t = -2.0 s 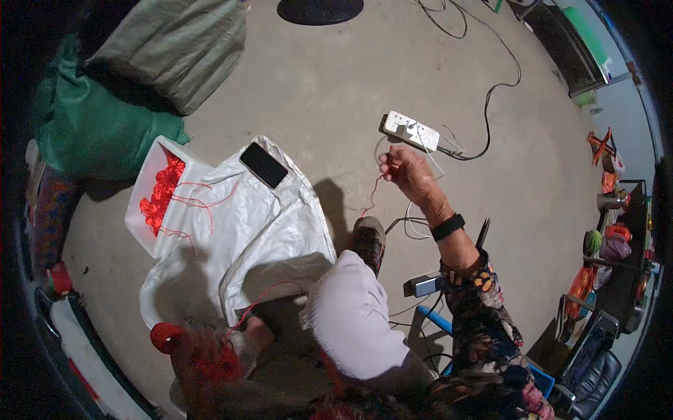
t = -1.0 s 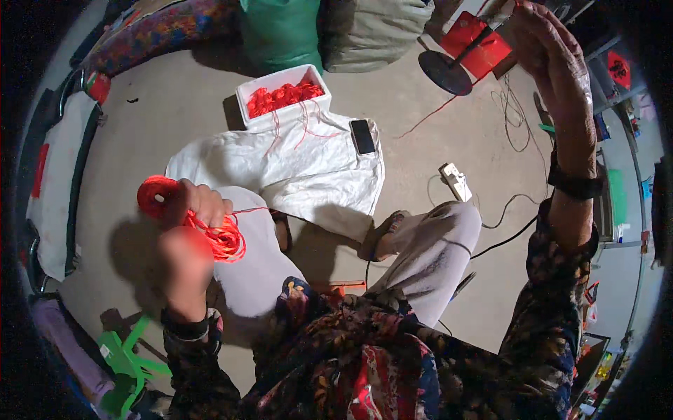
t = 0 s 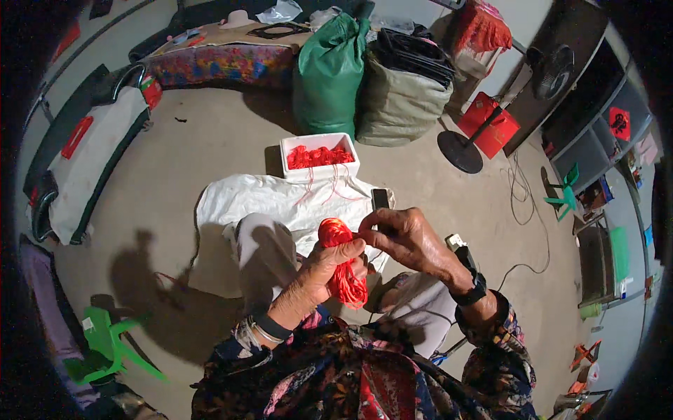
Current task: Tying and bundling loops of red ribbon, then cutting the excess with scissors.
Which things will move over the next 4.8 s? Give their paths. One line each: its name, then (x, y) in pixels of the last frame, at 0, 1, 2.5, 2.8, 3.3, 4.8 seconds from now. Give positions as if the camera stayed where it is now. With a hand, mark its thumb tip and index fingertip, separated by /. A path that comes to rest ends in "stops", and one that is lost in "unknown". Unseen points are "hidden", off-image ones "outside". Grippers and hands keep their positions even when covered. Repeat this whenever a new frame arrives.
bundle of red ribbon loops: (342, 262) (335, 263) (351, 275) (331, 271) (329, 275) (331, 262)
short red ribbon strand: (360, 235) (368, 265) (376, 271) (361, 273) (370, 284) (358, 286)
left hand: (361, 239)/(351, 255) (352, 263)/(343, 262) (365, 281)/(354, 283) (351, 262)/(347, 264) (351, 271)/(348, 277) (340, 268)/(344, 260)
right hand: (370, 238)/(366, 233) (387, 275)/(383, 268) (385, 268)/(380, 274) (379, 285)/(373, 288) (389, 294)/(381, 301) (369, 309)/(366, 312)

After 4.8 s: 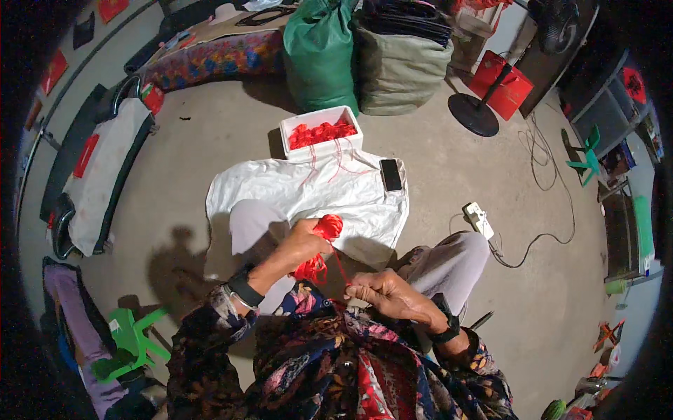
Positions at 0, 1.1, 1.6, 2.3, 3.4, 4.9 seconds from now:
bundle of red ribbon loops: (320, 244) (321, 252) (347, 290) (338, 328) (302, 324) (306, 345)
short red ribbon strand: (342, 270) (336, 275) (357, 276) (333, 294) (313, 281) (318, 310)
left hand: (329, 249)/(334, 241) (321, 253)/(320, 246) (335, 296)/(341, 268) (335, 314)/(338, 316) (294, 304)/(307, 315) (315, 320)/(318, 334)
right hand: (352, 295)/(352, 297) (346, 295)/(346, 302) (359, 265)/(357, 274) (342, 287)/(338, 287) (323, 314)/(316, 300) (319, 301)/(318, 304)

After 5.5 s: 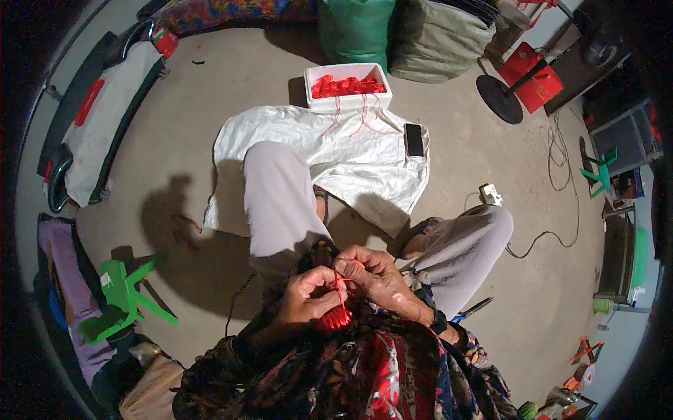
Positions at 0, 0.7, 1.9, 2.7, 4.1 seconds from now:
bundle of red ribbon loops: (335, 315) (335, 320) (331, 312) (332, 306) (334, 298)
left hand: (343, 293)/(340, 289) (333, 289)/(338, 278) (326, 286)/(331, 292) (318, 273)/(327, 282) (324, 268)/(332, 272)
right hand: (342, 265)/(339, 274) (337, 271)/(330, 279) (339, 280)/(332, 276) stops

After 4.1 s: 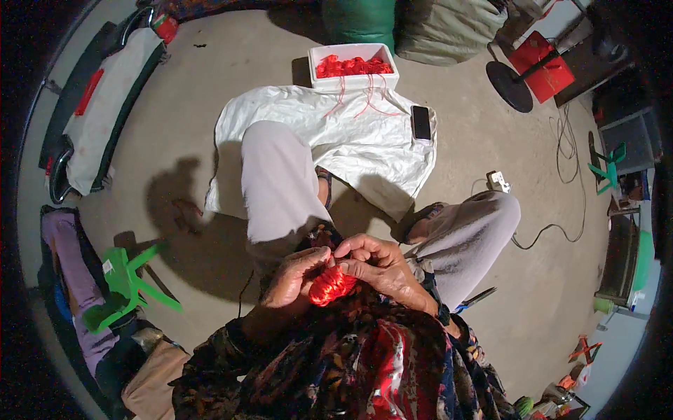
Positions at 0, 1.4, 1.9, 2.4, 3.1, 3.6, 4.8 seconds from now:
bundle of red ribbon loops: (331, 286) (340, 280) (344, 287) (339, 301) (343, 305) (338, 311) (332, 304)
short red ribbon strand: hidden hidden (356, 256) (351, 246) (332, 275) (338, 293) (340, 260)
left hand: (321, 253)/(330, 257) (340, 252)/(353, 261) (343, 257)/(355, 261) (353, 256)/(360, 264) (326, 262)/(333, 275) (334, 267)/(335, 283) (339, 267)/(343, 278)
right hand: (341, 267)/(338, 255) (352, 264)/(353, 251) (362, 245)/(358, 242) (356, 245)/(349, 244) (378, 316)/(369, 304) (384, 315)/(374, 306) (353, 279)/(355, 269)

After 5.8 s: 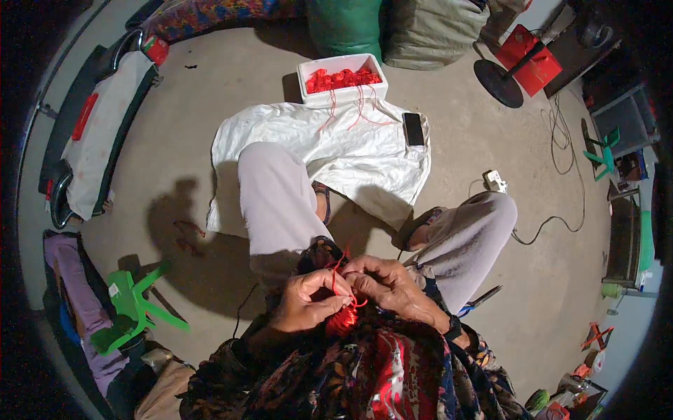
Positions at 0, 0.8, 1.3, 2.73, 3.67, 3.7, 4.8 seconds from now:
bundle of red ribbon loops: (341, 319) (342, 315) (343, 314) (341, 305) (344, 305) (343, 305) (339, 299)
short red ribbon strand: (341, 286) (334, 279) (335, 279) (338, 274) (337, 272) (337, 273) (343, 299)
left hand: (348, 300)/(344, 297) (337, 295)/(334, 295) (338, 293)/(335, 293) (337, 285)/(334, 280) (339, 282)/(336, 281) (339, 281)/(337, 281) (307, 283)/(317, 291)
right hand: (355, 278)/(349, 281) (348, 299)/(338, 292) (350, 297)/(338, 290) (348, 288)/(340, 285) (349, 287)/(341, 283) (349, 287)/(341, 283) (365, 300)/(366, 295)

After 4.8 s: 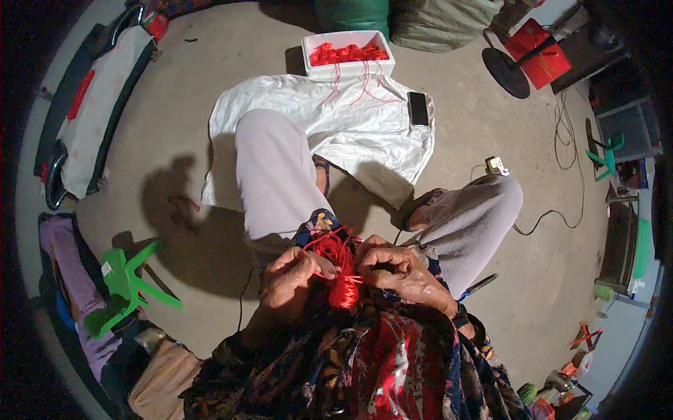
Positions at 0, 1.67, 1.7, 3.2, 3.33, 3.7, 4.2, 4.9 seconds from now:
bundle of red ribbon loops: (341, 277) (350, 253) (354, 246) (375, 152) (395, 169) (443, 186) (490, 214) (522, 294)
left hand: (307, 259)/(318, 267) (347, 267)/(354, 243) (350, 264)/(356, 242) (383, 163)/(371, 169) (405, 179)/(391, 184) (448, 211)/(447, 184) (465, 207)/(464, 191) (322, 139)/(324, 141)
right hand: (368, 279)/(369, 274) (377, 254)/(366, 251) (380, 252)/(368, 250) (509, 244)/(502, 240) (481, 226)/(475, 220) (439, 224)/(459, 190) (485, 219)/(488, 210) (527, 293)/(523, 293)

